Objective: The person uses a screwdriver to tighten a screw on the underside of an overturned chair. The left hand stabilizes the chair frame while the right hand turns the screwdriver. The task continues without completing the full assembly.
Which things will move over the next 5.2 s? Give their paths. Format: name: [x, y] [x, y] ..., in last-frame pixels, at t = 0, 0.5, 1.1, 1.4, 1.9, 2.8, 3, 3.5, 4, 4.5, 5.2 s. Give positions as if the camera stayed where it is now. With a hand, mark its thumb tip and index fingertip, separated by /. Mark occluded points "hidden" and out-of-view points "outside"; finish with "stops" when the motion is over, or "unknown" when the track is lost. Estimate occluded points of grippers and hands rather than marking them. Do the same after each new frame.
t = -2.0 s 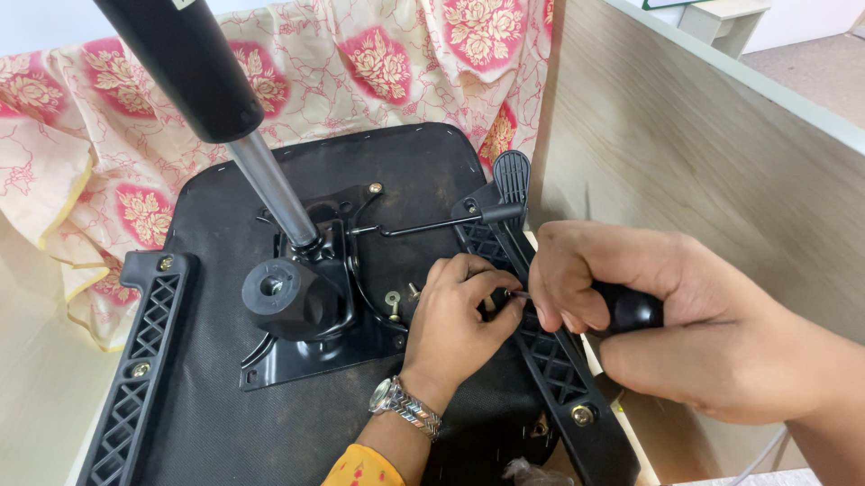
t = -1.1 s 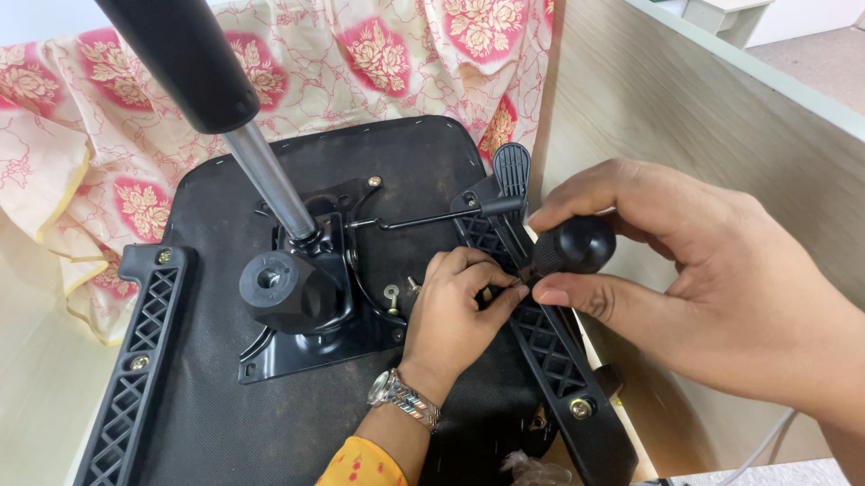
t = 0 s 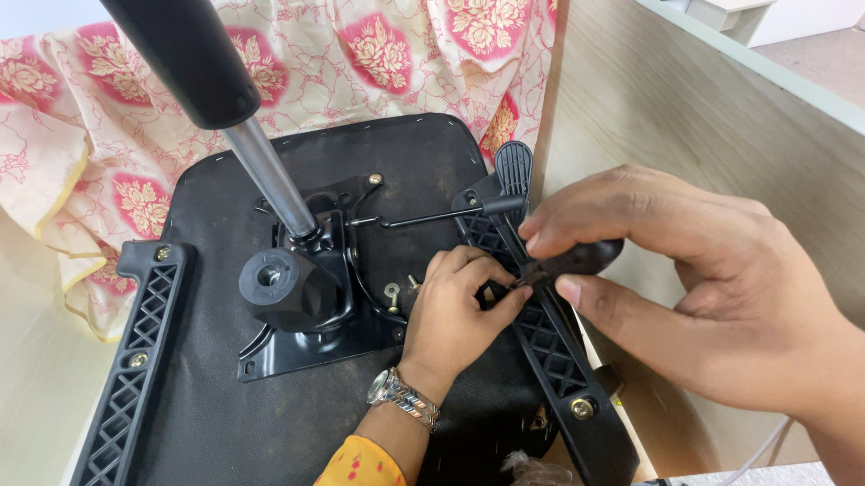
black-handled screwdriver: [570, 259] [583, 268] [570, 251] [579, 262] [569, 231] [561, 229] [554, 228] [557, 230] [549, 250] [549, 242] [558, 233]
right hand: [577, 283]/[548, 241] [560, 299]/[555, 269] [564, 271]/[542, 234] [578, 277]/[548, 264] [566, 269]/[559, 198] [576, 251]/[556, 197] [582, 254]/[548, 183] [563, 254]/[550, 200] [586, 253]/[539, 234] [566, 248]/[553, 220] [562, 257]/[546, 210]

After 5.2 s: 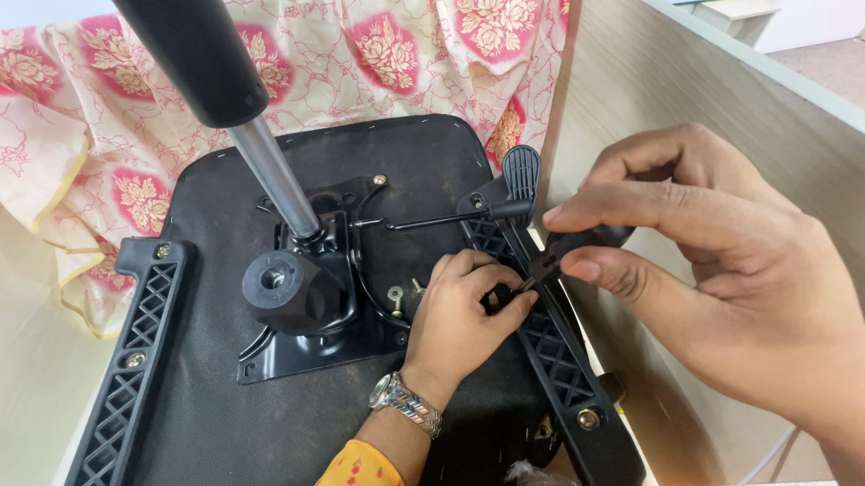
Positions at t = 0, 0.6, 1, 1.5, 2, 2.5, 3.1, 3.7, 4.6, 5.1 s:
black-handled screwdriver: [570, 242] [571, 244] [577, 232] [583, 221] [562, 252] [564, 241] [568, 236] [566, 237] [570, 233] [574, 235]
right hand: [574, 265]/[559, 218] [566, 285]/[563, 202] [586, 257]/[574, 187] [580, 247]/[590, 173] [608, 270]/[542, 221] [598, 255]/[556, 218] [598, 251]/[566, 208] [595, 252]/[571, 210] [605, 245]/[578, 211] [564, 277]/[568, 194]

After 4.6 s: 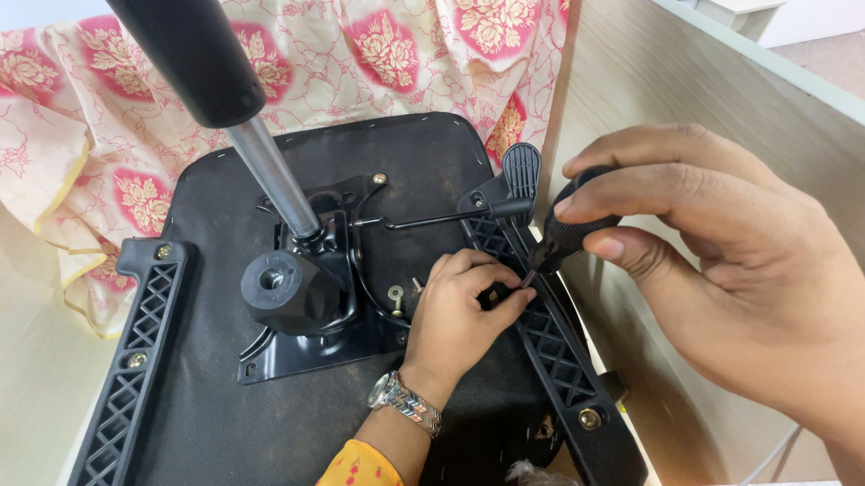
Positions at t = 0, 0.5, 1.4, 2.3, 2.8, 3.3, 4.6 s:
right hand: [603, 242]/[575, 207] [561, 274]/[564, 190] [584, 261]/[568, 221] [598, 249]/[579, 191] [602, 254]/[568, 212] [594, 241]/[580, 210] [612, 227]/[586, 189]

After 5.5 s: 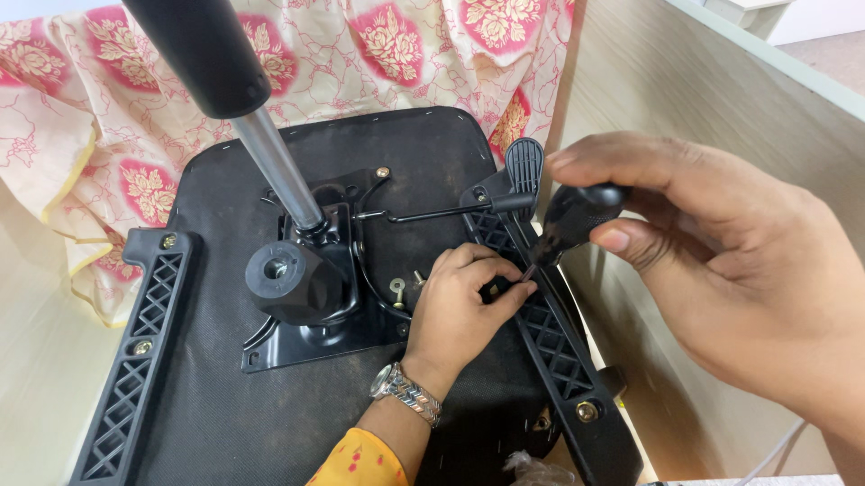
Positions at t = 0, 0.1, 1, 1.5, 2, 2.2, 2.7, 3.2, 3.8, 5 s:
black-handled screwdriver: [572, 219] [567, 224] [573, 215] [575, 219] [576, 219] [584, 207] [585, 212] [581, 201] [579, 212] [576, 215]
right hand: [599, 232]/[567, 167] [601, 241]/[559, 184] [611, 228]/[578, 188] [571, 255]/[569, 181] [577, 259]/[562, 181] [587, 238]/[577, 156] [567, 248]/[575, 172] [601, 225]/[583, 151] [603, 230]/[585, 180] [603, 234]/[566, 179]

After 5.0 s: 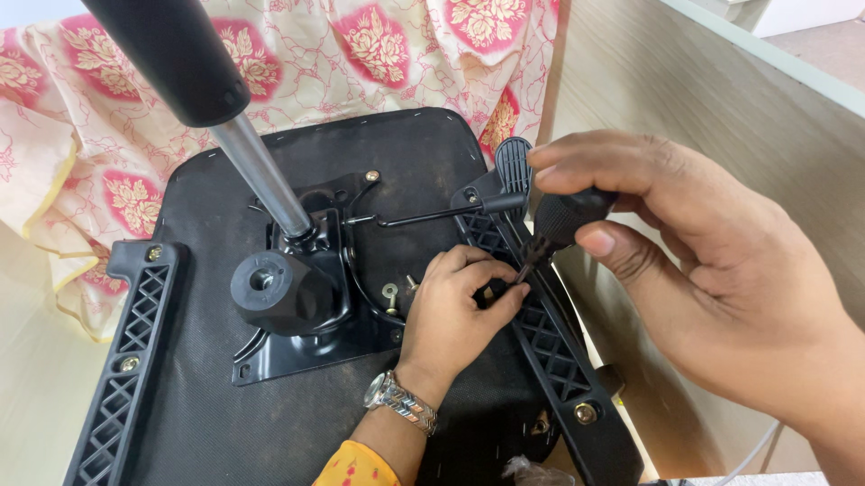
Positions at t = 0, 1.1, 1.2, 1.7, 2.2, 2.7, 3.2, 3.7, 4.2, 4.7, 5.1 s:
black-handled screwdriver: [562, 219] [581, 226] [579, 230] [574, 242] [585, 226] [578, 227] [572, 223] [566, 222] [571, 225] [560, 230] [553, 243]
right hand: [591, 237]/[551, 183] [593, 246]/[576, 189] [552, 270]/[564, 193] [588, 258]/[561, 222] [600, 247]/[571, 191] [572, 259]/[559, 188] [572, 258]/[552, 188] [576, 249]/[564, 176] [578, 245]/[566, 197] [592, 245]/[548, 192] [576, 259]/[538, 224]

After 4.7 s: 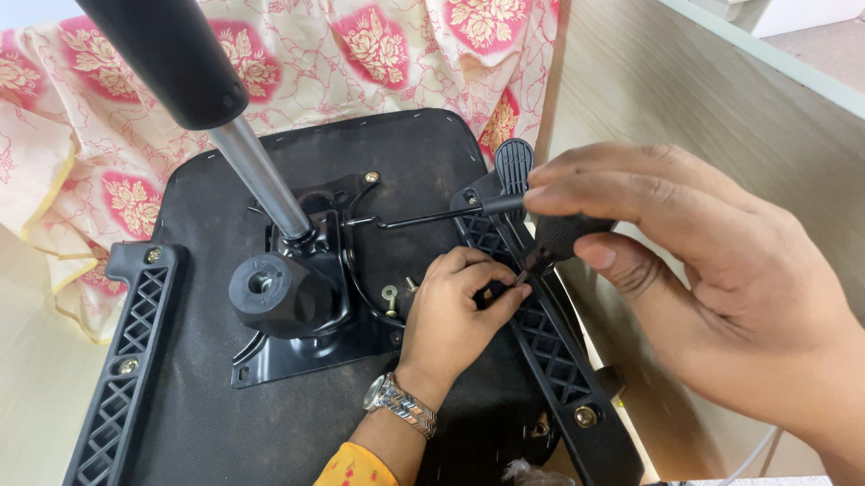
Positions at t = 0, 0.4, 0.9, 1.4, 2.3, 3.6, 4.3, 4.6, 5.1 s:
black-handled screwdriver: [561, 232] [553, 245] [551, 247] [565, 229] [571, 211] [560, 224] [557, 229] [544, 247] [548, 230]
right hand: [593, 248]/[549, 194] [576, 262]/[538, 226] [589, 266]/[545, 218] [589, 239]/[567, 185] [593, 225]/[571, 156] [571, 240]/[557, 184] [565, 259]/[550, 194] [565, 266]/[536, 226] [578, 254]/[553, 224]

